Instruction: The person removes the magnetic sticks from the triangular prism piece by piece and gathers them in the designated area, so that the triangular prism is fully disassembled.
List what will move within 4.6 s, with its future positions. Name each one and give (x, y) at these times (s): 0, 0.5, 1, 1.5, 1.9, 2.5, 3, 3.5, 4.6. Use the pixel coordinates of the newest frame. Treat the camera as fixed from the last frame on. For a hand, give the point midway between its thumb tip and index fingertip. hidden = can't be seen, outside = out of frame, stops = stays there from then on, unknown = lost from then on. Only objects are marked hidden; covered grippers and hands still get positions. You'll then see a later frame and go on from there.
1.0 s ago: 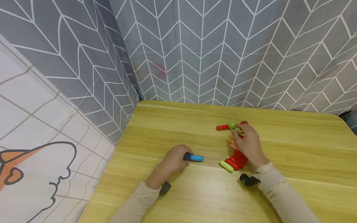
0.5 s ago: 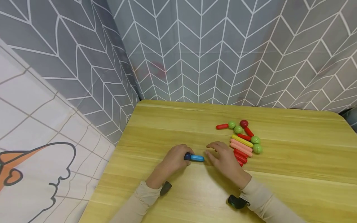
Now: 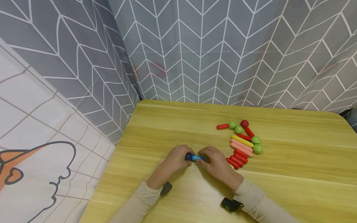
blue magnetic stick: (199, 159) (199, 158) (199, 158) (200, 157) (200, 157) (200, 158) (200, 158) (206, 160) (216, 168)
dark blue magnetic ball: (189, 157) (189, 157) (189, 156) (189, 156) (190, 156) (190, 156) (190, 156) (193, 156) (217, 146)
left hand: (192, 161) (192, 161) (192, 160) (193, 159) (194, 159) (194, 160) (194, 159) (196, 159) (220, 149)
right hand: (196, 159) (195, 160) (194, 160) (194, 158) (193, 158) (192, 159) (192, 159) (199, 161) (211, 169)

